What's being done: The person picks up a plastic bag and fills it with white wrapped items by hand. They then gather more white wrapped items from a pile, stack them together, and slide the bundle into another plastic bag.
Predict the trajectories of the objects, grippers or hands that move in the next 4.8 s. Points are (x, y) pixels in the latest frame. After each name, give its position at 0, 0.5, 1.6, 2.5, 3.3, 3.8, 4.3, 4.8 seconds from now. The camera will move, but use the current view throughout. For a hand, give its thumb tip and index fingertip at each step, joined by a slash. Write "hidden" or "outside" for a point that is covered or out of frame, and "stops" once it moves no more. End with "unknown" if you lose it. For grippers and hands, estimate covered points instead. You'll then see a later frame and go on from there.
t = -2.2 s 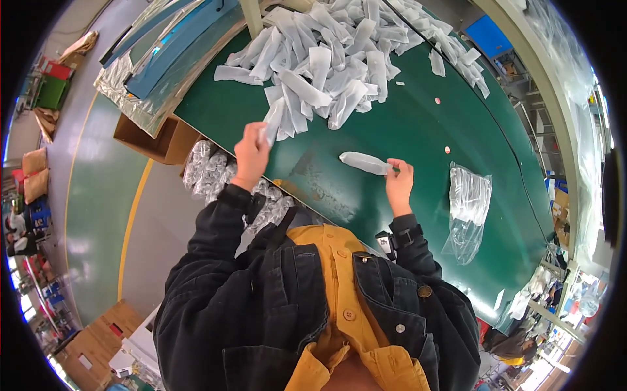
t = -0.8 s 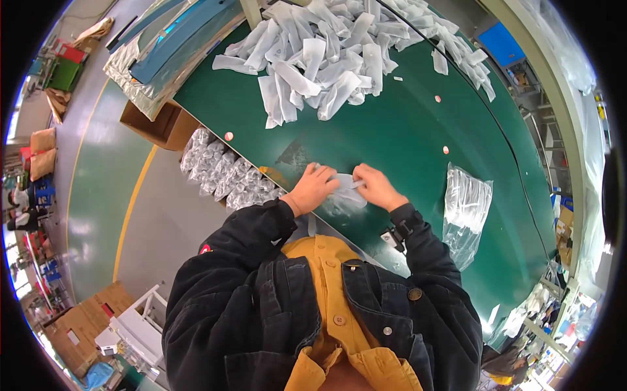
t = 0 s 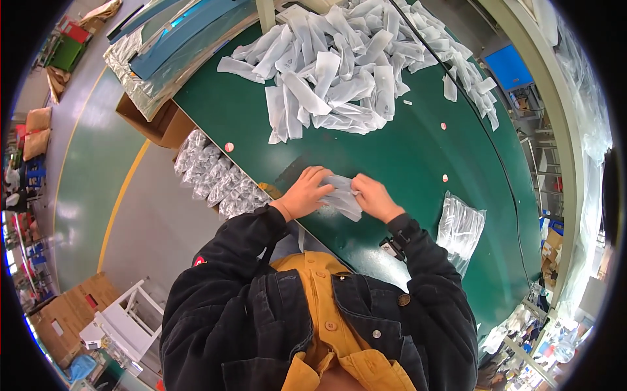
clear plastic bag of wrapped items: (460, 229) (460, 229) (460, 229) (460, 229) (460, 229) (460, 229) (460, 229) (467, 253)
bundle of white wrapped items: (338, 195) (342, 199) (339, 209) (338, 203) (341, 194) (327, 189) (382, 268) (430, 279)
left hand: (323, 201)/(331, 188) (325, 209)/(335, 196) (320, 212)/(334, 201) (318, 212)/(328, 194) (322, 202)/(339, 180) (311, 201)/(332, 181) (380, 254)/(394, 236) (436, 280)/(437, 276)
right hand: (359, 187)/(356, 180) (356, 145)/(356, 134) (346, 200)/(349, 189) (371, 136)/(369, 125) (359, 189)/(361, 180) (324, 206)/(337, 176) (374, 286)/(391, 261) (421, 290)/(436, 278)

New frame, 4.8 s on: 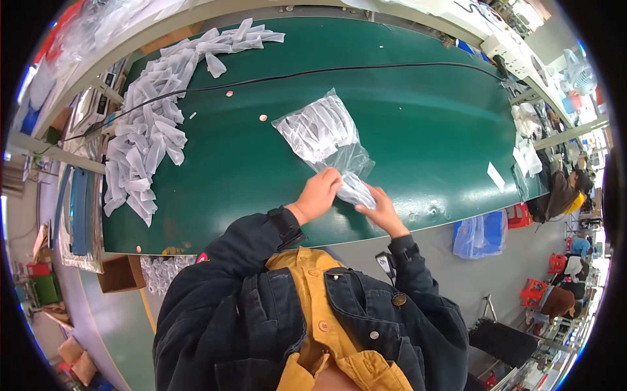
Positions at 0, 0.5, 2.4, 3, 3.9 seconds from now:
clear plastic bag of wrapped items: (323, 138) (315, 141) (183, 160) stops
bundle of white wrapped items: (354, 191) (312, 147) hidden hidden hidden
bundle of white wrapped items: hidden hidden (155, 185) (154, 205) (191, 226)
left hand: (342, 187)/(337, 183) (322, 189)/(319, 189) (151, 186)/(150, 185) (163, 203)/(153, 193) (193, 236)/(187, 231)
right hand: (356, 208)/(362, 183) (298, 160)/(314, 139) (160, 186)/(156, 179) (146, 199)/(147, 198) (178, 201)/(171, 195)

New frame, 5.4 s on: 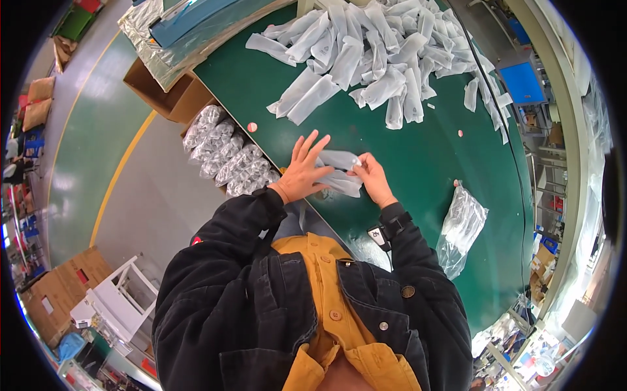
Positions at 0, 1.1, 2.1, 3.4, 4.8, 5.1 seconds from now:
bundle of white wrapped items: (336, 178) (335, 186) (336, 182) (359, 172) (370, 178) (376, 194)
left hand: (324, 184)/(331, 167) (323, 196)/(329, 170) (323, 199)/(331, 165) (341, 192)/(351, 160) (358, 199)/(363, 171) (364, 214)/(363, 197)
right hand: (357, 164)/(356, 160) (361, 163)/(360, 156) (324, 94)/(315, 87) (385, 180)/(381, 184) (383, 197)/(386, 199) (367, 213)/(383, 209)

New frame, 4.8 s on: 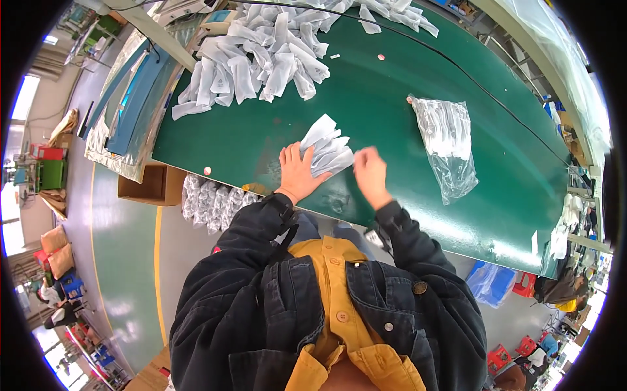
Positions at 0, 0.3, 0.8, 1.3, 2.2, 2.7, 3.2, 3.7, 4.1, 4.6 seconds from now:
bundle of white wrapped items: (324, 149) (342, 159) (354, 158) (365, 176) (430, 164) (448, 156) hidden hidden hidden hidden
bundle of white wrapped items: hidden hidden hidden hidden hidden hidden hidden (293, 108) (300, 128) (294, 145)
left hand: (328, 173)/(313, 147) (341, 182)/(332, 168) (347, 155)/(350, 140) (367, 160)/(374, 159) (425, 184)/(420, 185) (421, 201)/(417, 198) (289, 92)/(279, 78) (284, 126)/(283, 111) (291, 154)/(287, 127) (299, 151)/(293, 138)
right hand: (350, 157)/(356, 158) (346, 180)/(360, 168) (347, 187)/(368, 156) (360, 195)/(372, 164) (431, 183)/(448, 168) (440, 168)/(464, 157) (469, 198)/(475, 191) (312, 105)/(315, 102) (302, 98)/(301, 100) (285, 109)/(282, 105)

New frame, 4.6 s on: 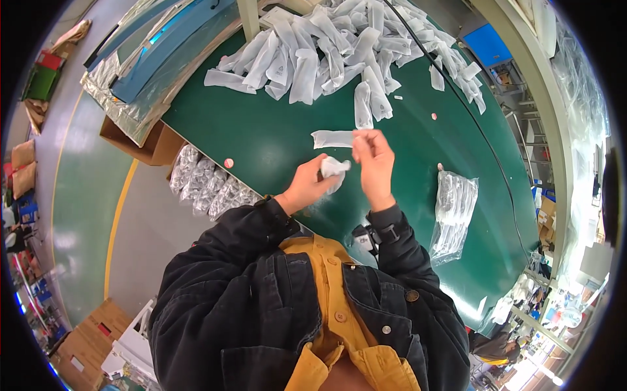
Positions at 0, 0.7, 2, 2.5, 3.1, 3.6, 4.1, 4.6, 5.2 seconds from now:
bundle of white wrapped items: (332, 173) (326, 180) (336, 185) (336, 188) (337, 176) (335, 176) (337, 177) (336, 169) (341, 171)
left hand: (335, 181)/(333, 165) (314, 177)/(317, 172) (317, 186)/(329, 176) (322, 191)/(331, 179) (320, 185)/(329, 173) (319, 186)/(332, 169) (320, 189)/(336, 165) (321, 184)/(333, 164) (324, 186)/(334, 166)
right hand: (348, 142)/(345, 136) (334, 172)/(331, 160) (367, 128)/(360, 120) (344, 146)/(349, 137) (371, 99)/(380, 98) (390, 119)/(383, 113) (348, 127)/(353, 115) (363, 134)/(363, 121) (365, 98)/(370, 89)

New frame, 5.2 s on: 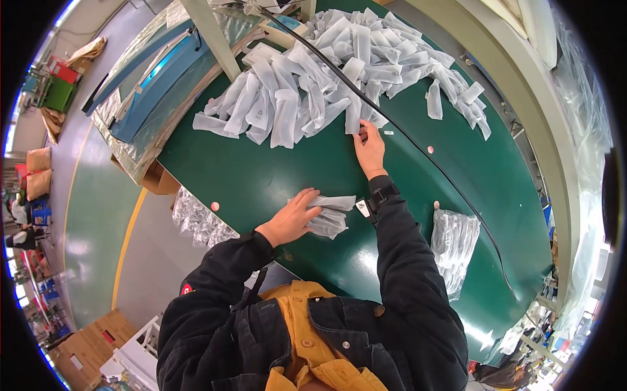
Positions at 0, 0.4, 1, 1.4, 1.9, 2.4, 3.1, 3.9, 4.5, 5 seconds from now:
bundle of white wrapped items: (326, 215) (328, 217) (332, 224) (329, 227) (326, 219) (327, 231) (425, 321) (427, 272) stops
left hand: (310, 229)/(319, 211) (312, 231)/(322, 213) (316, 235)/(333, 206) (315, 237)/(332, 210) (313, 229)/(329, 203) (314, 236)/(336, 215) (415, 292)/(414, 282) (412, 284)/(408, 282) (400, 280)/(396, 279) (415, 295)/(419, 291)
right hand: (355, 136)/(359, 126) (367, 131)/(371, 130) (386, 143)/(390, 148) (356, 176)/(363, 168) (331, 218)/(337, 200) (318, 247)/(334, 221) (414, 329)/(419, 316) (409, 271)/(425, 265) (406, 266)/(434, 262) (437, 287)/(444, 288)

